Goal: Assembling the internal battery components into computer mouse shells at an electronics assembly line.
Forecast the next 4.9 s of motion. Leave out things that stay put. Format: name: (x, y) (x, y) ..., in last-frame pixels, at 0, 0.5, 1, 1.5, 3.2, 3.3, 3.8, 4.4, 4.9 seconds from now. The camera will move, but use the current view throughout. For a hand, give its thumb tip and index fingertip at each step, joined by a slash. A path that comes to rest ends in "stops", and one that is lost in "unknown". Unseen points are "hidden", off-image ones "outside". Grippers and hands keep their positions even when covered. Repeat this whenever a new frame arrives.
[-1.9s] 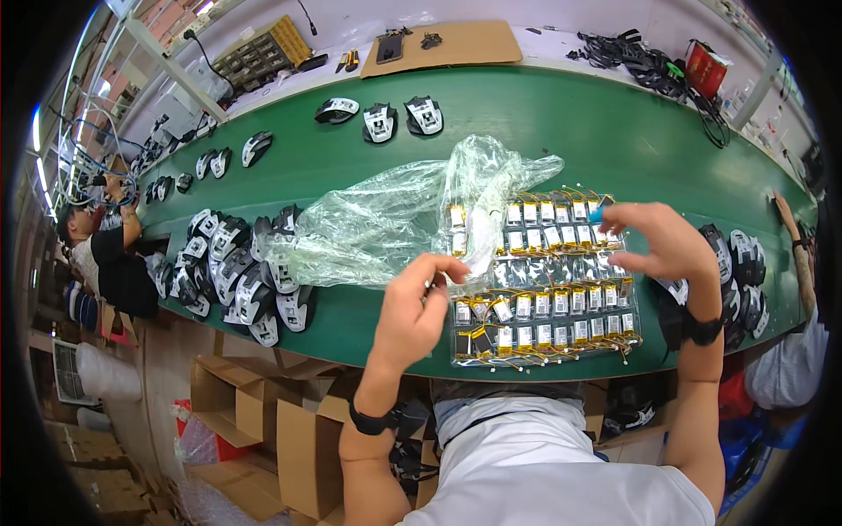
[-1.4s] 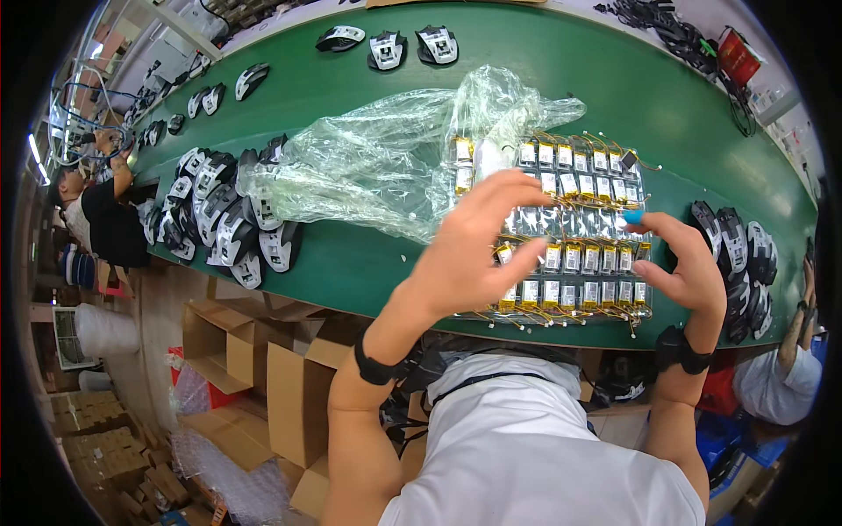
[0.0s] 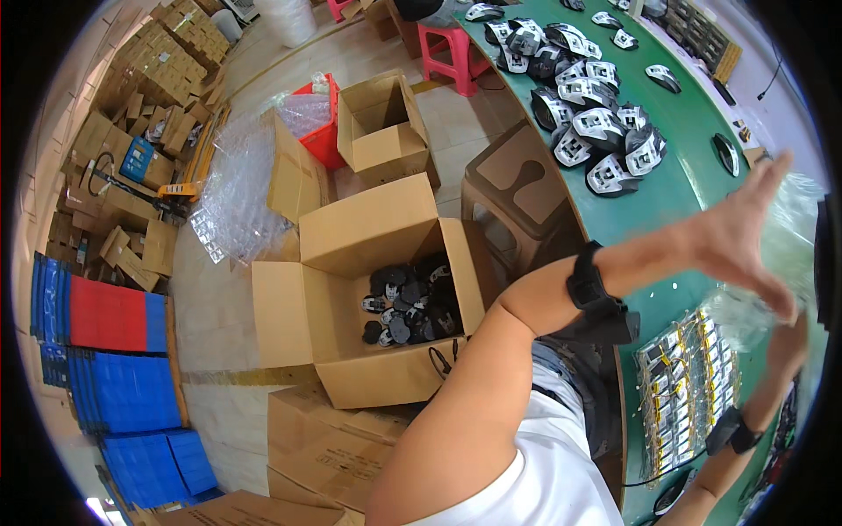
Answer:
clear greenish plastic bag: (783, 250) (731, 244) (635, 231) (639, 245) (778, 272) (767, 247) (158, 147) (293, 151) (293, 151)
left hand: (758, 326)/(771, 149) (743, 222)/(742, 182) (676, 222)/(688, 224) (668, 235)/(673, 234) (764, 357)/(788, 205) (765, 316)/(774, 196) (180, 122)/(145, 157) (418, 162)/(417, 154) (745, 321)/(754, 325)
right hand: (769, 311)/(783, 291) (748, 294)/(764, 244) (737, 255)/(729, 239) (698, 265)/(716, 247) (808, 274)/(816, 236) (811, 258)/(803, 226) (799, 285)/(788, 282) (786, 337)/(779, 343) (715, 377)/(749, 340)

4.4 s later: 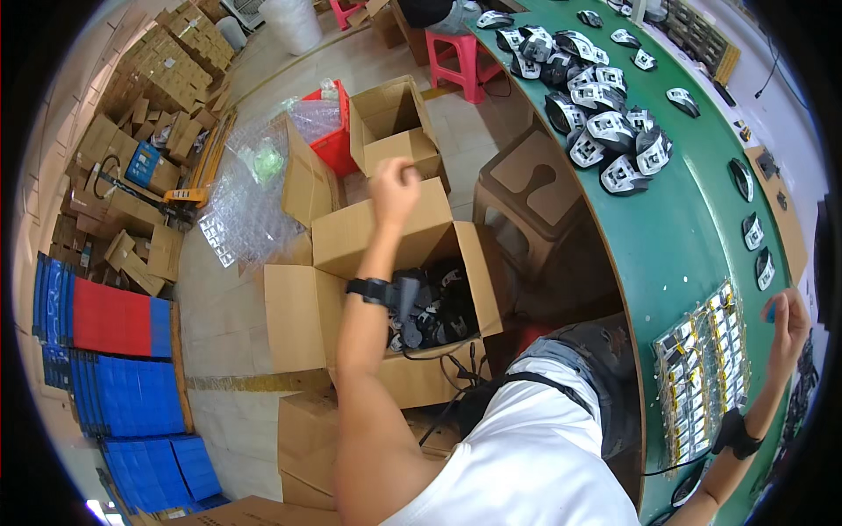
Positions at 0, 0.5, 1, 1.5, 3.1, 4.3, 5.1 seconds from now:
left hand: (410, 169)/(409, 162) (748, 292)/(754, 294) (745, 343)/(757, 333) (731, 359)/(743, 354) (733, 363)/(732, 364) (731, 364)/(730, 366) (728, 369)/(734, 367)
right hand: (779, 301)/(773, 307) (726, 344)/(753, 307) (732, 393)/(752, 340) (714, 381)/(740, 353) (702, 387)/(727, 364) (691, 387)/(720, 360) (689, 387)/(718, 360)

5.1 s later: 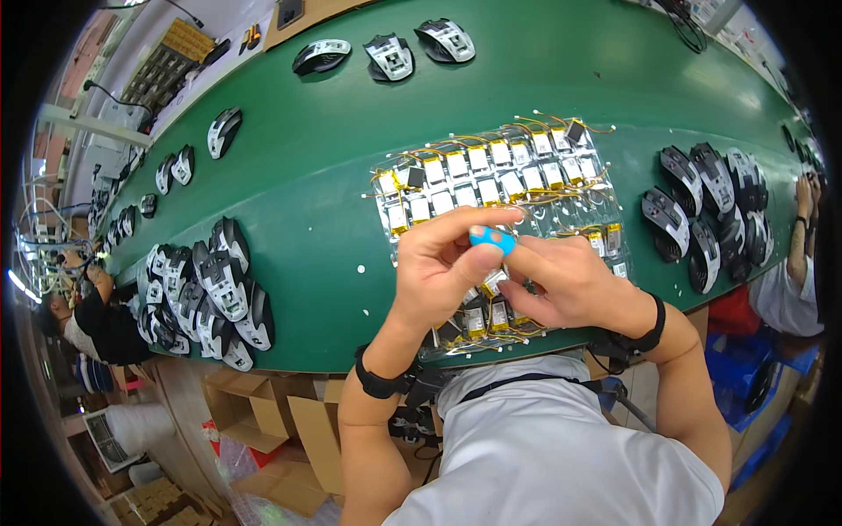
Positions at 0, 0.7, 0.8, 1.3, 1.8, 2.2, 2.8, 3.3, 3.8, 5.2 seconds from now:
clear plastic battery tray: (500, 230) (500, 231) (497, 229) (455, 172) (456, 111) (458, 109) (447, 117) (439, 119) (448, 113) (459, 98)
batch of small wired batteries: (500, 230) (497, 230) (494, 227) (454, 176) (454, 148) (465, 187) (470, 225) (475, 220) stops
left hand: (500, 256)/(507, 219) (412, 259)/(375, 221) (408, 250)/(371, 218) (354, 201)/(346, 174) (346, 121)/(317, 99) (351, 143)/(303, 130) (339, 151)/(265, 144) (348, 192)/(240, 150) (336, 152)/(268, 127) (261, 192)/(270, 105)
right hand: (514, 288)/(485, 248) (586, 210)/(612, 160) (574, 204)/(608, 154) (594, 108)/(590, 104) (578, 57)/(579, 44) (589, 81)/(607, 60) (597, 91)/(615, 74) (605, 101)/(622, 69) (612, 94)/(622, 69) (632, 77)/(613, 55)

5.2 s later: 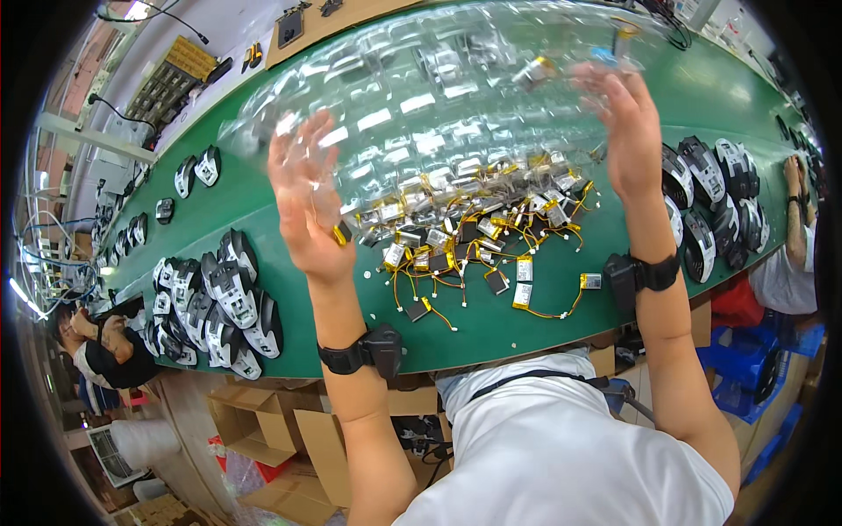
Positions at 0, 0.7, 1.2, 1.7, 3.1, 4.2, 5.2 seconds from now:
clear plastic battery tray: (454, 112) (454, 108) (453, 101) (448, 106) (469, 112) (398, 96) outside
left hand: (279, 196)/(283, 121) (327, 164)/(291, 128) (331, 174)/(272, 125) (326, 163)/(272, 126) (338, 169)/(313, 136) (303, 183)/(264, 141) outside
right hand: (610, 80)/(593, 62) (581, 106)/(598, 69) (592, 110)/(609, 42) (611, 111)/(602, 42) (647, 106)/(618, 57) (597, 100)/(596, 71) (569, 76)/(552, 65)

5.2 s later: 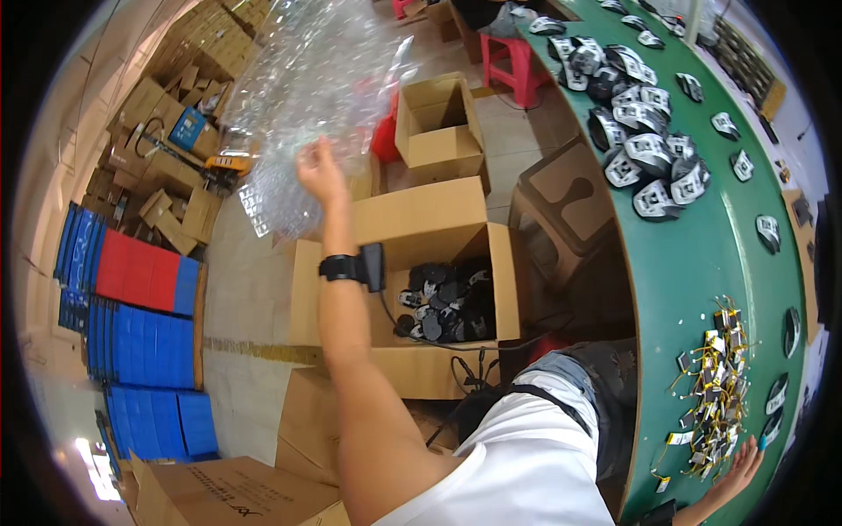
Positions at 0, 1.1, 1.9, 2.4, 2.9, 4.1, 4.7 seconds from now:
clear plastic battery tray: (316, 79) (294, 178) hidden hidden hidden hidden hidden
batch of small wired batteries: (714, 392) (714, 392) (714, 392) (711, 390) (705, 381) (683, 386) (683, 386)
black and white mouse shell: (791, 331) (791, 331) (791, 331) (791, 331) (791, 331) (791, 331) (780, 354)
left hand: (320, 138)/(315, 141) (312, 232)/(305, 228) (431, 200)/(426, 205) (604, 370)/(639, 345) (647, 466)/(673, 470) (759, 368)/(760, 363) (777, 351)/(792, 342)
right hand: (755, 453)/(760, 441) (736, 478)/(751, 467) (683, 477)/(710, 485) (681, 448)/(714, 460) (720, 424)/(734, 423) (770, 397)/(775, 415) (766, 367)/(776, 395)

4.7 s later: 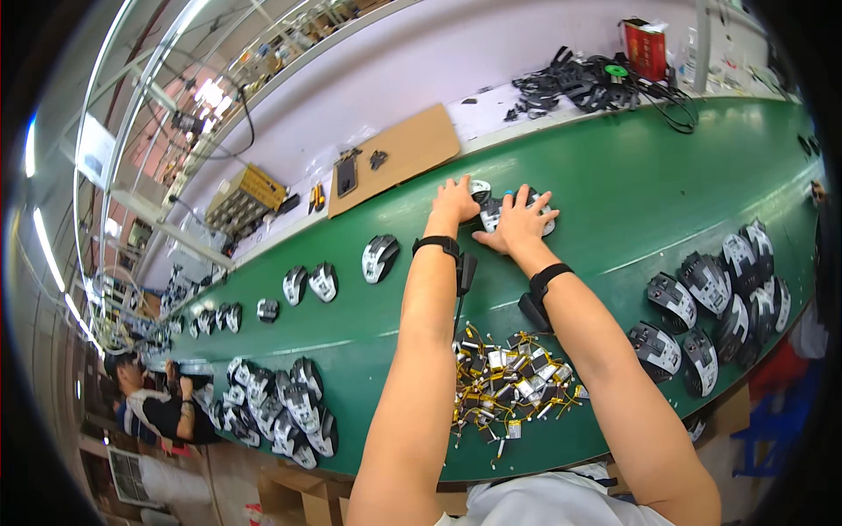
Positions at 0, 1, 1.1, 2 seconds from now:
black and white mouse shell: (476, 195) (412, 234) (409, 238) (439, 284)
left hand: (472, 206)/(464, 175) (423, 248)/(392, 233) (419, 252)/(387, 235) (431, 314)/(436, 270)
right hand: (482, 237)/(514, 196) (507, 247)/(529, 224) (507, 250)/(527, 225) (523, 219)/(515, 222)

